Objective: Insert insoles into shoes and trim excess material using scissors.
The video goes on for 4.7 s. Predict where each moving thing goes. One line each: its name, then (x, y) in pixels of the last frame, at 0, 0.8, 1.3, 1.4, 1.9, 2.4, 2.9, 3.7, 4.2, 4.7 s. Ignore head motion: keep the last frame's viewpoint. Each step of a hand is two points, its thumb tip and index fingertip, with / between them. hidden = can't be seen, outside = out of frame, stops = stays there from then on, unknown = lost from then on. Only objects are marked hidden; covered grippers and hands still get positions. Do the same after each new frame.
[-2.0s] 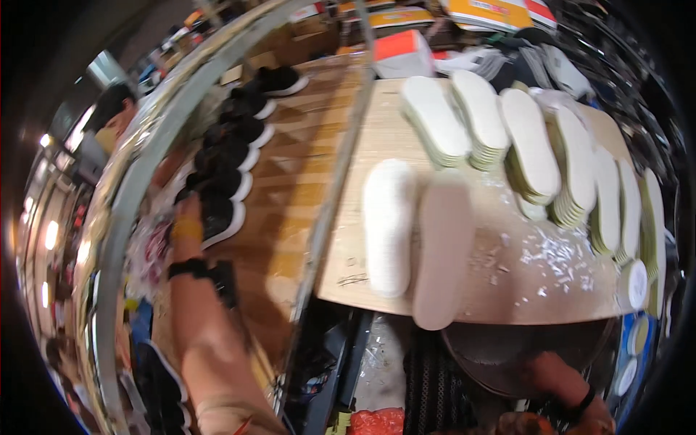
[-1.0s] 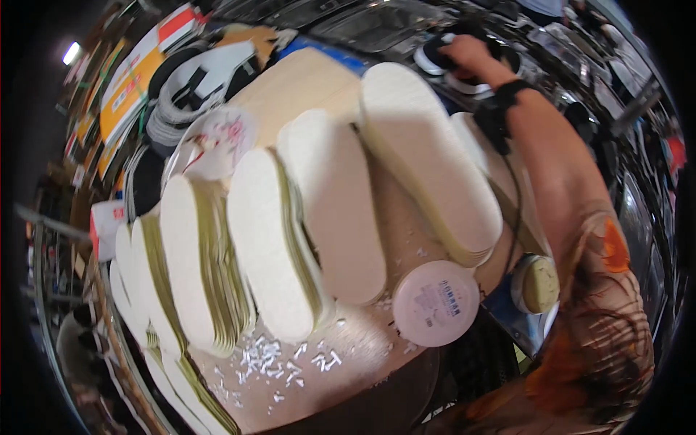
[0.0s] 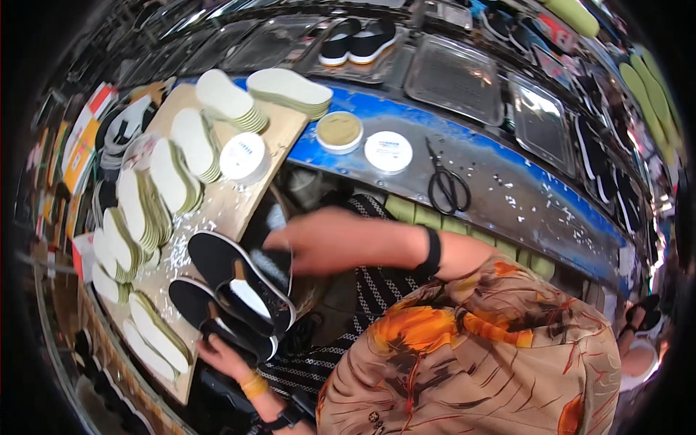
black-handled scissors: (444, 183) (372, 177) (225, 308) (232, 303) (246, 279) (456, 174) (446, 174) stops
pair of black slip-ons with tan patches: (234, 296) (220, 358) (242, 381) (242, 375) (244, 362) (232, 343) (237, 317) (239, 308) stops
white and green insole: hidden hidden hidden hidden hidden hidden hidden (114, 240) (110, 340) (245, 379)
white and green insole: hidden hidden hidden hidden hidden hidden hidden (133, 202) (154, 179) (248, 354)
left hand: (208, 337)/(197, 338) (236, 374)/(234, 365) (255, 395)/(257, 384) (241, 380)/(243, 368) (246, 372)/(253, 358) (245, 362)/(253, 348) (236, 339)/(237, 337) (144, 257)/(130, 246) (109, 391)/(113, 384) (289, 422)/(276, 418)
right hand: (309, 266)/(294, 247) (363, 173)/(351, 171) (236, 323)/(219, 294) (245, 322)/(226, 293) (255, 286)/(241, 257) (455, 169)/(464, 157) (269, 271)/(245, 240) (151, 235)/(150, 229) (200, 104)/(186, 100) (321, 363)/(298, 365)

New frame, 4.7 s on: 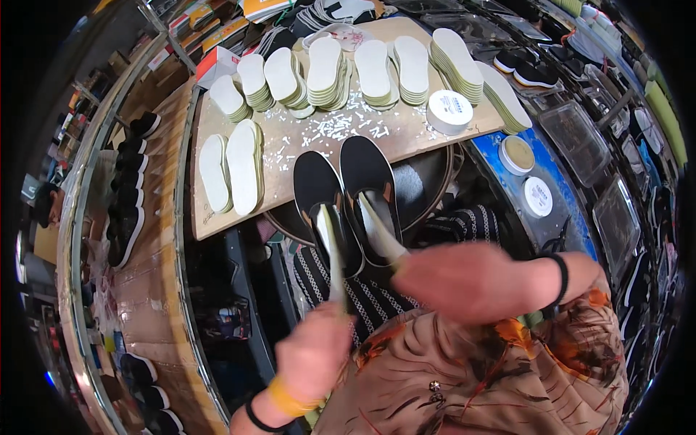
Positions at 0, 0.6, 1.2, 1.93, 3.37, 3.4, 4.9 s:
black-handled scissors: (558, 245) (558, 245) (558, 245) (558, 245) (558, 245) (558, 245) (396, 214)
pair of black slip-ons with tan patches: (350, 207) (349, 197) (345, 200) (124, 175) hidden hidden hidden
white and green insole: (333, 256) (328, 215) (333, 228) hidden hidden hidden hidden
white and green insole: (381, 234) (375, 215) (375, 226) hidden hidden hidden hidden
pair of black shoes with orange soles: (524, 67) (524, 67) (524, 67) hidden (410, 117) (401, 131) (349, 237)
left hand: (331, 323)/(322, 310) (340, 253)/(339, 247) (388, 273)/(375, 245) (122, 169)/(116, 169) (317, 191)/(347, 188) (317, 197)/(340, 194) (294, 294)/(297, 279)
right hand: (436, 287)/(422, 273) (392, 244)/(387, 244) (408, 184)/(398, 171) (411, 129)/(404, 121) (402, 234)/(411, 224) (392, 237)/(398, 226) (407, 238)/(397, 200)

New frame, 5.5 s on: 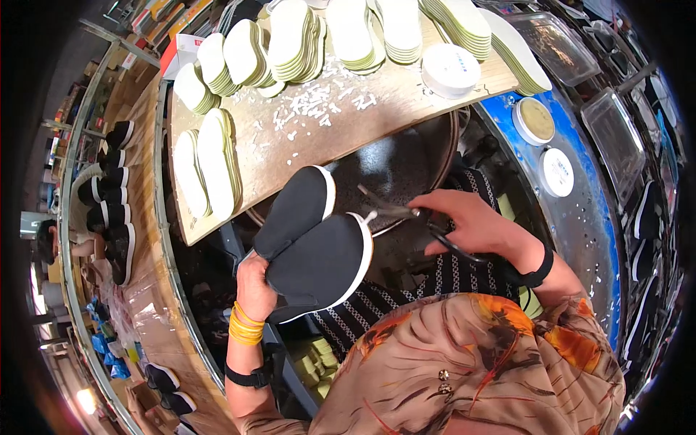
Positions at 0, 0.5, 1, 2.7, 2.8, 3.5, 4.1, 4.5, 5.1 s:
black-handled scissors: (419, 215) (410, 231) (371, 244) (385, 230) (380, 228) (332, 234) (452, 142) (655, 171) hidden
pair of black shoes with orange soles: (313, 245) (306, 251) (255, 236) (319, 212) (319, 212) (187, 433) hidden hidden hidden
pair of black slip-ons with black treaded soles: hidden hidden hidden hidden hidden hidden (657, 201) (647, 162) (635, 157)
left hand: (280, 271)/(281, 250) (276, 274)/(277, 257) (275, 261)/(283, 242) (362, 274)/(331, 238) (361, 269)/(331, 234) (215, 433)/outside (245, 325)/(240, 312) (363, 235)/(360, 226) (360, 234)/(359, 228)
right hand: (429, 256)/(416, 208) (416, 256)/(406, 218) (391, 263)/(379, 226) (401, 229)/(395, 199) (401, 231)/(394, 201) (348, 210)/(338, 185) (441, 159)/(429, 127) (647, 181)/(659, 166) (635, 171)/(646, 146)

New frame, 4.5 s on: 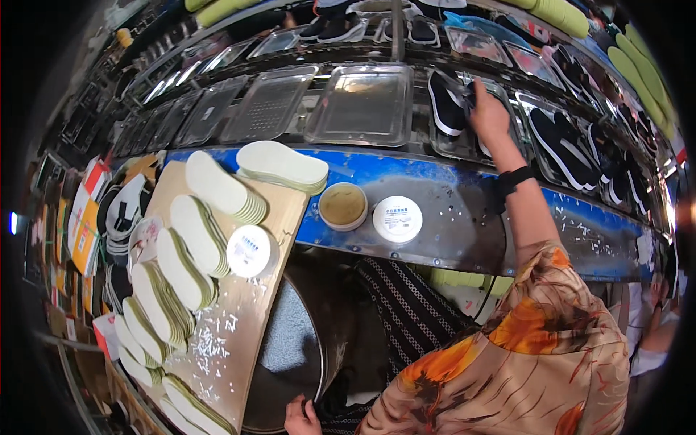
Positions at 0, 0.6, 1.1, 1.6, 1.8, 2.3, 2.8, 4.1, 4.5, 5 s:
black-handled scissors: (470, 100) hidden hidden hidden (300, 391) (267, 388) (292, 339) (319, 395) (309, 404) (315, 419)
pair of black slip-ons with black treaded soles: (457, 103) (449, 104) (444, 103) (371, 91) (244, 359) (267, 413) (265, 418) outside outside outside
left hand: (309, 402)/(305, 397) (312, 399)/(308, 396) (309, 410)/(305, 406) (302, 384)/(292, 371) (256, 399)/(247, 384) (274, 428)/(254, 428) (282, 429)/outside outside outside/(282, 433) outside/(267, 422)
right hand: (478, 106)/(474, 78) (464, 107)/(451, 76) (443, 97)/(434, 77) (428, 102)/(406, 55) (329, 364)/(287, 374) (292, 404)/(256, 380) (295, 356)/(278, 343) (342, 402)/(312, 387) (332, 408)/(300, 397) (336, 417)/(304, 409)

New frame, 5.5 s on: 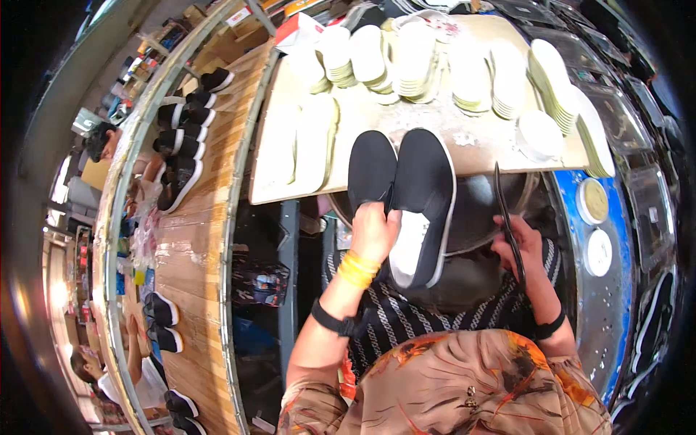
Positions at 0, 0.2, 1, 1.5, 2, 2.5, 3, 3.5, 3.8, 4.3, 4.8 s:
black-handled scissors: (508, 223) (503, 230) (451, 192) (587, 232) (660, 263) (659, 295) (583, 299) (374, 273) (483, 194) (448, 222) (470, 249)
pair of black slip-ons with black treaded soles: (405, 204) (408, 210) (167, 371) (160, 323) hidden hidden hidden hidden hidden hidden hidden
pair of black slip-ons with black treaded soles: hidden hidden hidden hidden (668, 300) (661, 284) (673, 219) (403, 196) (404, 199) (325, 246) (356, 261)
left hand: (396, 212)/(383, 214) (412, 246)/(383, 217) (204, 387)/(202, 407) (171, 339)/(157, 334) (423, 238)/(421, 236) (419, 240)/(410, 242) (443, 235)/(446, 223) (365, 217)/(354, 204) (415, 209)/(391, 220) (323, 260)/(330, 245) (328, 278)/(332, 259)
right hand: (491, 246)/(496, 221) (491, 247)/(497, 221) (443, 197)/(439, 181) (422, 238)/(428, 209) (658, 273)/(670, 261) (647, 317)/(668, 297) unknown

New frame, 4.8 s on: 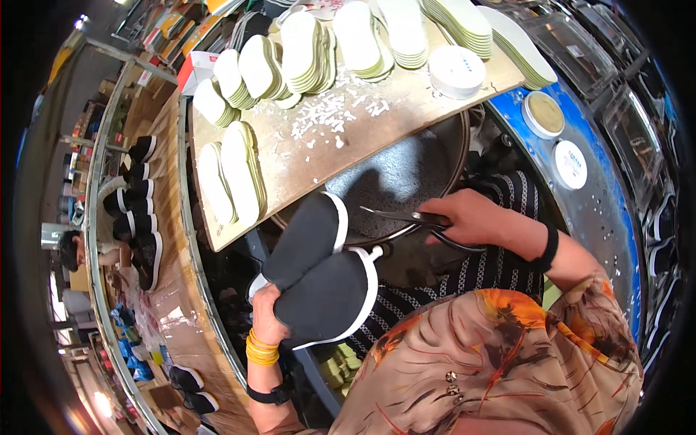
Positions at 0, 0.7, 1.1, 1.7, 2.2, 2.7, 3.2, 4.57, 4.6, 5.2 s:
black-handled scissors: (422, 219) (400, 243) (396, 239) (391, 254) (381, 238) (552, 193) (646, 160) (348, 284) (343, 286) (423, 181)
pair of black slip-ons with black treaded soles: (318, 272) (274, 251) (285, 250) (289, 256) (239, 396) (194, 394) hidden hidden hidden hidden
pair of black slip-ons with tan patches: (671, 261) (671, 261) (671, 261) (671, 261) (671, 261) (671, 261) (671, 261) (349, 184) (333, 192) (335, 201)
left hand: (297, 299)/(295, 279) (285, 272)/(299, 255) (288, 271)/(303, 250) (286, 263)/(308, 236) (250, 421)/(245, 424) (189, 398)/(184, 392) (378, 222)/(375, 224) (320, 214)/(309, 196) (312, 221)/(299, 207) (334, 211)/(324, 210)
right hand: (430, 246)/(422, 214) (415, 267)/(402, 231) (413, 256)/(396, 228) (416, 270)/(397, 242) (377, 258)/(364, 235) (363, 252)/(353, 227) (644, 174)/(654, 152) (404, 254)/(358, 235) (386, 265)/(341, 251) (417, 205)/(415, 182)

